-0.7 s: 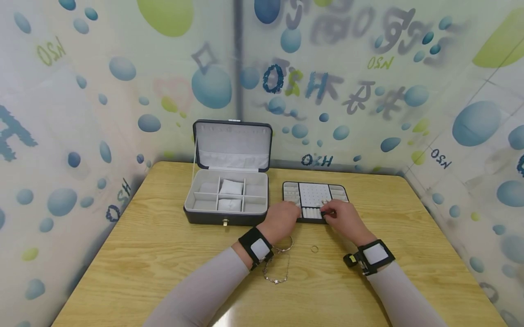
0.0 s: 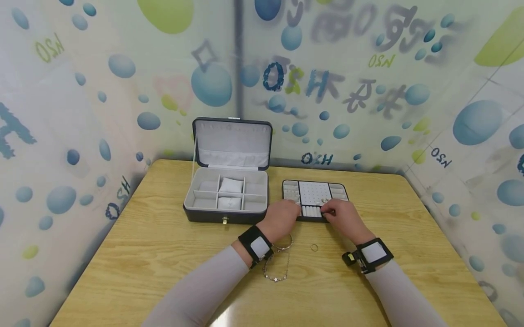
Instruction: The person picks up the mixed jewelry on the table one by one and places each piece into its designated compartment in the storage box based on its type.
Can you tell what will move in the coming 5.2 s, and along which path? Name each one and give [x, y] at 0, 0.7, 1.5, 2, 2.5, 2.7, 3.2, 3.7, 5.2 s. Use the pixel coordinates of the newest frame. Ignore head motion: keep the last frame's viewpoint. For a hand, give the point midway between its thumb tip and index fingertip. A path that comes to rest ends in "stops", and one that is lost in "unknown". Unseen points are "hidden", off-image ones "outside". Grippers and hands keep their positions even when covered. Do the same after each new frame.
right hand: [319, 213] [319, 213] [318, 213] [318, 212] [324, 211] [324, 211] [315, 226] [310, 241] [308, 249]

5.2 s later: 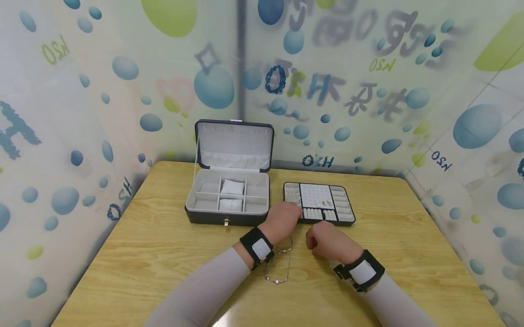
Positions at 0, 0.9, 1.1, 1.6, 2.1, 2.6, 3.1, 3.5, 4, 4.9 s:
thin metal ring: hidden hidden hidden [313, 248] [316, 238] [329, 219] [331, 210] stops
right hand: [309, 251] [310, 250] [310, 251] [310, 248] [314, 239] [325, 222] [328, 213] stops

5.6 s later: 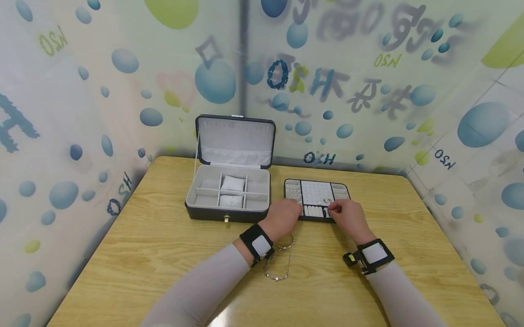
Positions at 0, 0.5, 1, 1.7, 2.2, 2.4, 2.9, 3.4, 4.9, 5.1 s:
silver bangle: [282, 240] [282, 240] [282, 240] [282, 240] [282, 240] [282, 240] [282, 240] [282, 240] [293, 242] [297, 243]
right hand: [325, 211] [325, 211] [325, 212] [325, 214] [326, 214] [326, 214] [326, 214] [314, 222] [300, 239] [302, 239]

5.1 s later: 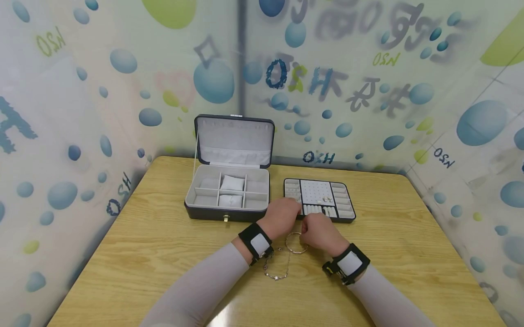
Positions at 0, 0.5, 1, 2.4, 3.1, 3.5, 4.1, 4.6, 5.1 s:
silver bangle: [296, 243] [302, 241] [307, 233] [307, 215] [301, 215] [299, 217] [280, 202] [258, 190] [255, 187]
left hand: [291, 216] [290, 216] [291, 216] [290, 200] [295, 207] [291, 207] [272, 194] [250, 181] [246, 178]
right hand: [301, 239] [305, 236] [310, 229] [313, 212] [310, 213] [306, 214] [297, 218] [272, 211] [256, 213]

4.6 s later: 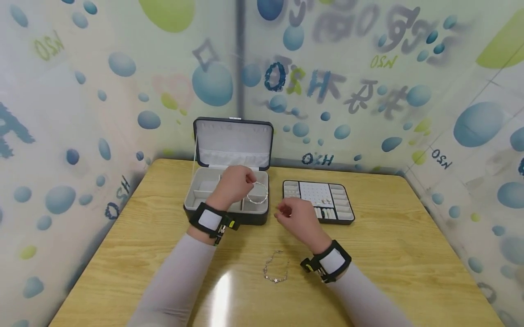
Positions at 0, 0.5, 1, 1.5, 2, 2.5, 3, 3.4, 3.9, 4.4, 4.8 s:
silver bangle: [257, 193] [254, 189] [254, 186] [254, 188] [253, 201] [253, 205] stops
left hand: [249, 184] [245, 180] [246, 179] [245, 181] [247, 194] [249, 197] [251, 198] [250, 197] [250, 191] [252, 194] [256, 218]
right hand: [271, 213] [256, 215] [256, 216] [256, 216] [255, 216] [255, 216] [255, 216] [256, 216] [260, 215] [267, 222] [274, 239]

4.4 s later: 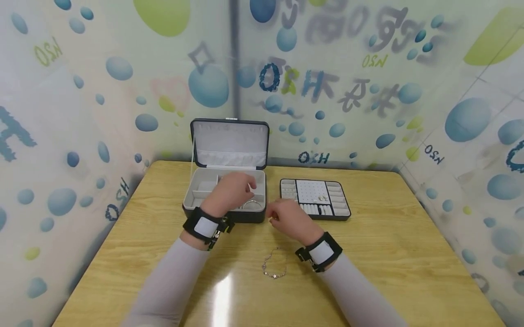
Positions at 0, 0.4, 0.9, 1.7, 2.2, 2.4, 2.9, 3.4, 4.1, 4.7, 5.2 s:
beaded silver chain bracelet: [274, 264] [274, 264] [274, 264] [274, 264] [275, 263] [275, 262] [274, 254] [271, 247] [272, 230] [275, 222] [274, 217]
left hand: [249, 192] [254, 215] [263, 240] [264, 246] [263, 245] [262, 246] [264, 238] [263, 238] [257, 232] [262, 225] [263, 218]
right hand: [265, 219] [271, 236] [278, 249] [283, 247] [280, 243] [279, 243] [278, 240] [278, 241] [274, 225] [276, 212] [276, 207]

